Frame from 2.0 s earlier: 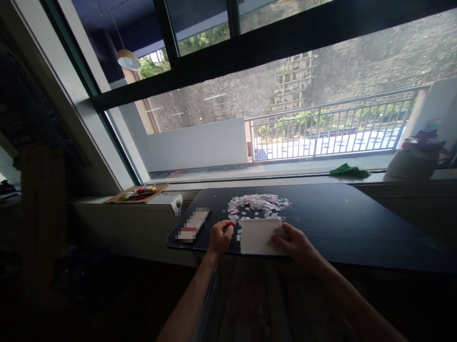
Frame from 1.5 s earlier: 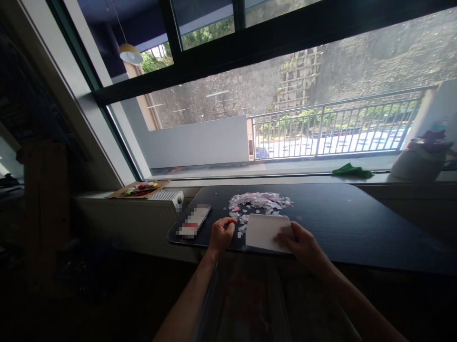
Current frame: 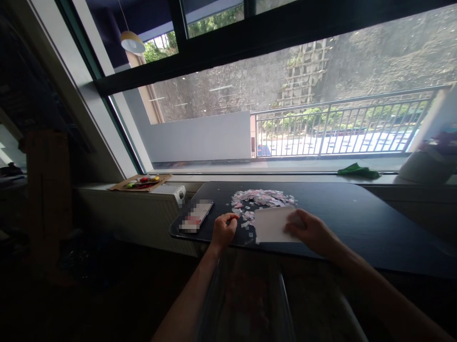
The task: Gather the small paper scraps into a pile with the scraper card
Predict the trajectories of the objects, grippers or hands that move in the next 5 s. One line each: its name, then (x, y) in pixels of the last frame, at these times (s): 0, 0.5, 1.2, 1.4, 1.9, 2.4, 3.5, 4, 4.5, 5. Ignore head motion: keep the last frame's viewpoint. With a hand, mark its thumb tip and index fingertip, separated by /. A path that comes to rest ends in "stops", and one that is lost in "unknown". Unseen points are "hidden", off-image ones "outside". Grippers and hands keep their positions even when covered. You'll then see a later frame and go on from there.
white scraper card: (276, 225) (285, 213) (300, 217) (290, 217) (282, 219) (291, 218) (292, 214) (278, 213) (285, 222) (288, 222)
left hand: (233, 220)/(240, 220) (233, 220)/(239, 220) (233, 220)/(240, 220) (234, 220)/(240, 220) (238, 223)/(244, 223) (256, 242)/(262, 237) (253, 237)/(254, 238) (250, 234)/(255, 231) (258, 239)/(262, 232) (257, 239)/(261, 231)
right hand: (286, 225)/(289, 224) (293, 216)/(295, 216) (310, 220)/(314, 219) (302, 219)/(305, 219) (295, 219)/(298, 221) (302, 219)/(305, 219) (303, 215)/(302, 213) (290, 215)/(289, 213) (300, 221)/(302, 221) (302, 223)/(303, 222)

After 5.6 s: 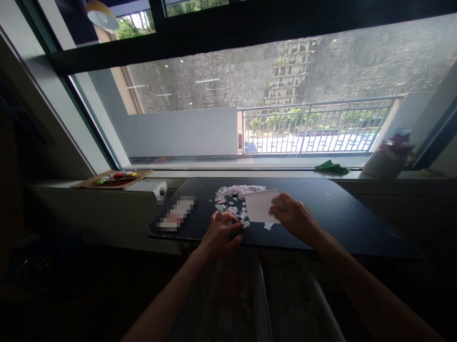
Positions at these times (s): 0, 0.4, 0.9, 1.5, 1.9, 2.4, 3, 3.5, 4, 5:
white scraper card: (263, 206) (264, 209) (261, 208) (266, 213) (270, 211) (262, 212) (263, 212) (265, 210) (271, 214) (304, 212)
right hand: (272, 208)/(272, 207) (273, 210)/(275, 210) (272, 209)/(274, 209) (274, 213)/(276, 212) (277, 212)/(279, 212) (271, 213)/(274, 213) (271, 211)/(274, 211) (273, 210)/(276, 211) (282, 213)/(284, 213) (312, 215)/(315, 214)

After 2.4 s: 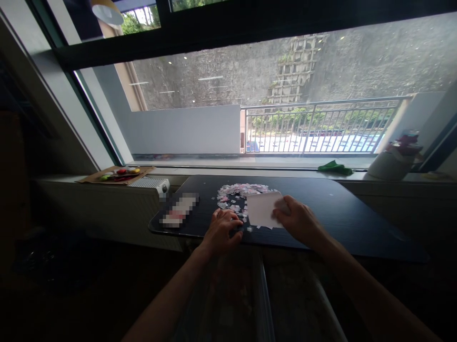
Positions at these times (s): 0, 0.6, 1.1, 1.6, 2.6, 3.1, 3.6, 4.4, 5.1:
white scraper card: (265, 210) (266, 210) (268, 208) (274, 212) (308, 211) (294, 224) (304, 224) (276, 216) (253, 218)
left hand: (239, 233)/(244, 226) (239, 233)/(243, 227) (240, 235)/(244, 228) (240, 235)/(244, 227) (238, 230)/(241, 225) (237, 229)/(240, 224) (237, 228)/(240, 224) (226, 211)/(235, 214) (224, 210)/(233, 216)
right hand: (275, 212)/(278, 212) (275, 210)/(277, 210) (276, 208)/(279, 209) (286, 212)/(287, 212) (316, 214)/(319, 214) (303, 228)/(302, 221) (313, 229)/(313, 224) (281, 220)/(284, 219) (258, 220)/(262, 217)

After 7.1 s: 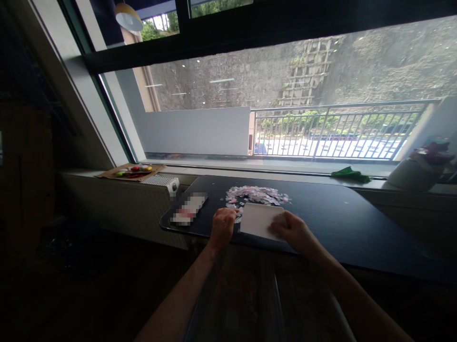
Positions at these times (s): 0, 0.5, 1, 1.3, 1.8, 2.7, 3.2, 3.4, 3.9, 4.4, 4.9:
white scraper card: (262, 221) (277, 215) (278, 218) (278, 215) (280, 219) (280, 213) (270, 219) (273, 216) (263, 219) (275, 227) (257, 225)
left hand: (231, 210)/(241, 218) (239, 216)/(245, 216) (246, 228)/(249, 229) (245, 228)/(247, 229) (245, 229)/(248, 228) (242, 227)/(247, 225) (236, 219)/(241, 219) (234, 216)/(241, 216) (233, 215)/(240, 215) stops
right hand: (270, 221)/(274, 223) (289, 219)/(291, 221) (288, 220)/(291, 221) (289, 217)/(292, 219) (290, 222)/(294, 222) (289, 215)/(291, 214) (280, 221)/(282, 222) (280, 220)/(282, 221) (269, 222)/(273, 222) (281, 232)/(283, 227) (263, 227)/(264, 222)

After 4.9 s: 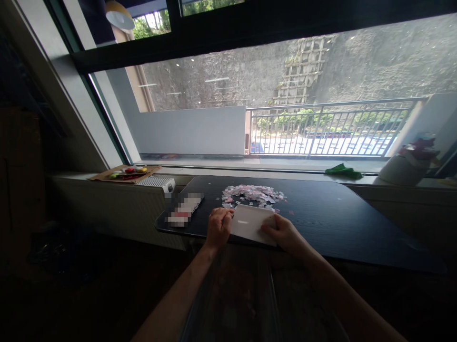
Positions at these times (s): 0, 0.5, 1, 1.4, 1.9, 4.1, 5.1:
white scraper card: (253, 224) (256, 234) (303, 214) (302, 208) (325, 209) (303, 226) (308, 224)
left hand: (228, 212)/(235, 214) (228, 213)/(235, 214) (231, 215)/(236, 216) (232, 215)/(236, 217) (244, 216)/(249, 214) (239, 227)/(247, 221) (261, 228)/(268, 225)
right hand: (259, 226)/(259, 221) (263, 237)/(267, 238) (312, 219)/(313, 219) (310, 212)/(310, 211) (334, 213)/(340, 217) (308, 235)/(309, 231) (315, 229)/(315, 229)

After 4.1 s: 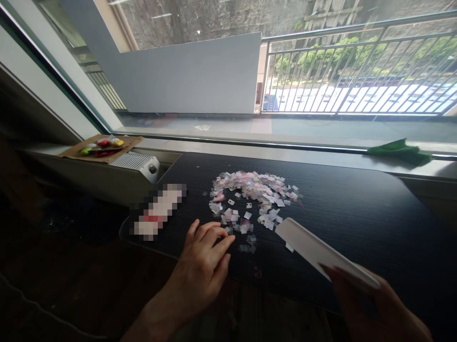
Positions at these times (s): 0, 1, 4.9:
white scraper card: (323, 256) (331, 253) (283, 259)
left hand: (224, 253)/(238, 240) (258, 247)/(268, 240) (206, 268)/(222, 252)
right hand: (328, 277)/(330, 265) (343, 270)/(340, 263) (290, 272)/(289, 266)

